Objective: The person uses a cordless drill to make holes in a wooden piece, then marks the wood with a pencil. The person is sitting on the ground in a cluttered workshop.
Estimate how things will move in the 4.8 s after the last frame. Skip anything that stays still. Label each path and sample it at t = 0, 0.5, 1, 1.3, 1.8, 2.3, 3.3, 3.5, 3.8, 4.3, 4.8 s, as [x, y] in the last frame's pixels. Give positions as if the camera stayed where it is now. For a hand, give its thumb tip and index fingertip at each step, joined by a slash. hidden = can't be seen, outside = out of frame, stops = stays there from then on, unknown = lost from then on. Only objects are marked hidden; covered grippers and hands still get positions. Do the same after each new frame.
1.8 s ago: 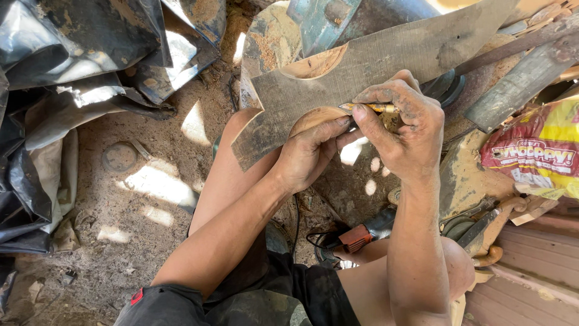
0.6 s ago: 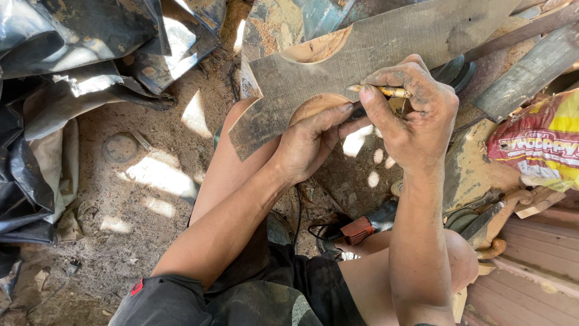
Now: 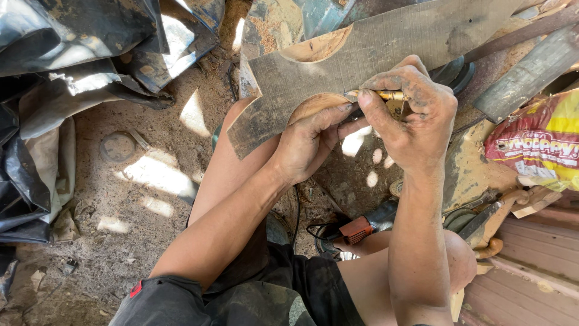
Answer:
short yellow pencil: [378, 94] [382, 86] [386, 79] [385, 82] [395, 91] [385, 98] [384, 99] stops
left hand: [342, 106]/[360, 100] [341, 106]/[358, 104] [341, 107]/[359, 106] [342, 107]/[357, 110] [339, 110]/[358, 106] [340, 118]/[355, 109] [343, 116]/[357, 110] [341, 116]/[355, 111] [340, 116]/[355, 111] stops
right hand: [365, 93]/[371, 90] [367, 83]/[374, 83] [373, 77]/[377, 78] [373, 80]/[378, 82] [382, 90]/[385, 92] [371, 101]/[377, 99] [370, 104]/[378, 100] stops

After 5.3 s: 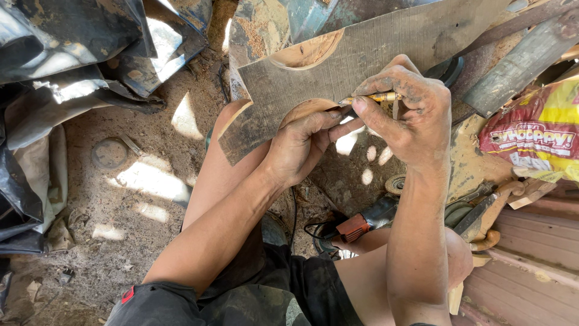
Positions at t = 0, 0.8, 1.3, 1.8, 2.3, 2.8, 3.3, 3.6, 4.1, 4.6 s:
short yellow pencil: [371, 98] [368, 99] [369, 97] [371, 98] [370, 93] [371, 85] [380, 74] [381, 71] [378, 71] [392, 59]
right hand: [356, 103]/[364, 99] [354, 104]/[361, 94] [353, 102]/[362, 95] [356, 103]/[364, 97] [356, 96]/[363, 88] [359, 84]/[365, 83] [369, 68]/[373, 70] [371, 63]/[372, 64] [368, 66]/[370, 66] [384, 51]/[385, 53]

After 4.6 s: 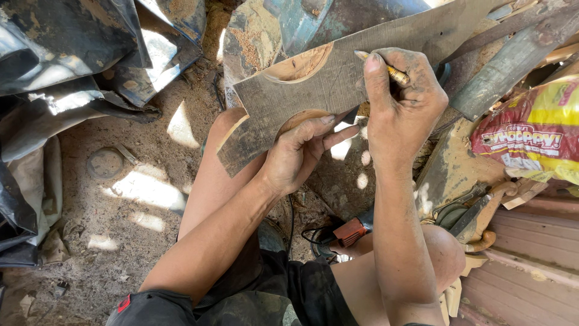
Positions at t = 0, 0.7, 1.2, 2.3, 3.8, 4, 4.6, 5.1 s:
short yellow pencil: [383, 66] [394, 51] [388, 59] [371, 84] [363, 99] stops
left hand: [326, 120]/[342, 116] [325, 123]/[338, 122] [326, 123]/[338, 123] [325, 121]/[340, 117] [309, 110]/[328, 108] stops
right hand: [375, 58]/[375, 60] [385, 43]/[385, 46] [382, 47]/[380, 55] [365, 79]/[366, 82] [347, 106]/[354, 99] stops

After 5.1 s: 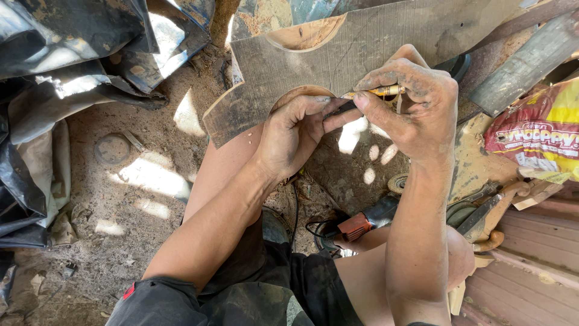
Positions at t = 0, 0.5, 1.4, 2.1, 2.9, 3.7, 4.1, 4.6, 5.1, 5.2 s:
short yellow pencil: [374, 92] [374, 91] [378, 90] [378, 90] [383, 69] [401, 48] [417, 37] [411, 39] [402, 58] [434, 39]
left hand: [320, 101]/[339, 97] [321, 101]/[339, 100] [319, 101]/[329, 97] [319, 103]/[329, 98] [319, 105]/[333, 97] [319, 111]/[336, 102] [321, 111]/[338, 103] [326, 112]/[343, 106] [317, 98]/[331, 94] [302, 85]/[310, 85]
right hand: [359, 99]/[365, 90] [358, 97]/[366, 88] [362, 98]/[369, 90] [361, 98]/[369, 91] [369, 66]/[373, 69] [394, 37]/[392, 41] [410, 27]/[403, 35] [405, 28]/[401, 36] [401, 53]/[401, 52] [436, 47]/[438, 39]

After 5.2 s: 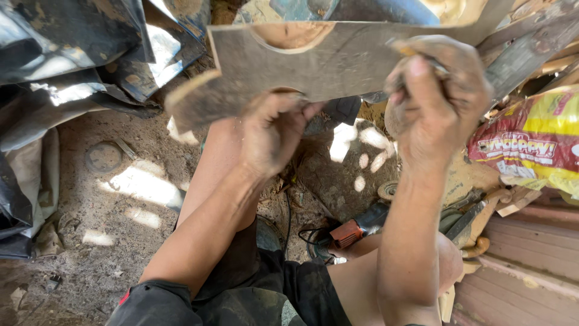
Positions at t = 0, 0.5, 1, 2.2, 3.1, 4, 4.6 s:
shaped wooden plank with curved notches: [353, 56] [275, 53] [281, 68] [417, 15] [402, 28] [396, 29] [393, 23]
short yellow pencil: [416, 54] [433, 62] [341, 89] [357, 89] [351, 77] [338, 96] [340, 108]
left hand: [295, 96]/[302, 95] outside [243, 40]/[263, 26] [304, 118]/[312, 94] [274, 99]/[307, 98] [266, 85]/[308, 100] [258, 77]/[300, 99]
right hand: [419, 62]/[420, 54] [430, 59]/[431, 52] [342, 86]/[342, 88] [350, 89]/[354, 78] [342, 74]/[347, 64] [327, 96]/[329, 87] [331, 117]/[331, 106]

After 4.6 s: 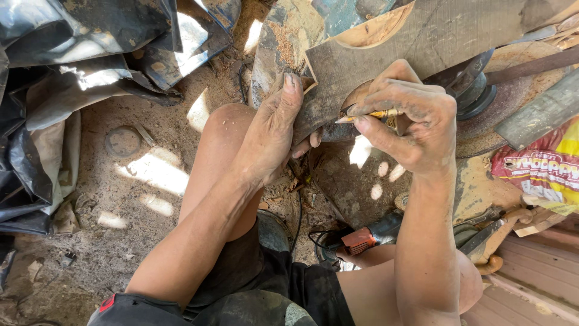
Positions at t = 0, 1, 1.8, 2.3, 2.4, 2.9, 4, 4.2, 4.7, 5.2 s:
shaped wooden plank with curved notches: [439, 32] [401, 13] [372, 27] [375, 42] [377, 44] [413, 141] [352, 162] [352, 161] [351, 166] [356, 179]
short yellow pencil: [369, 116] [391, 83] [386, 95] [367, 120] [365, 127] [326, 195] [319, 220] [317, 225] [312, 213] [357, 227]
left hand: [288, 77]/[326, 101] [319, 144]/[335, 108] [308, 92]/[327, 87] [326, 117]/[333, 86] [326, 120]/[334, 88] [321, 157]/[334, 149] [327, 147]/[319, 140] [324, 146]/[321, 128] [314, 165]/[310, 142] [318, 188]/[310, 178]
right hand: [359, 124]/[359, 113] [368, 99]/[384, 54] [364, 116]/[374, 68] [348, 138]/[358, 103] [347, 143]/[356, 111] [321, 201]/[328, 188] [325, 234]/[324, 225] [314, 225]/[316, 213] [309, 214]/[313, 209] [355, 221]/[360, 214]

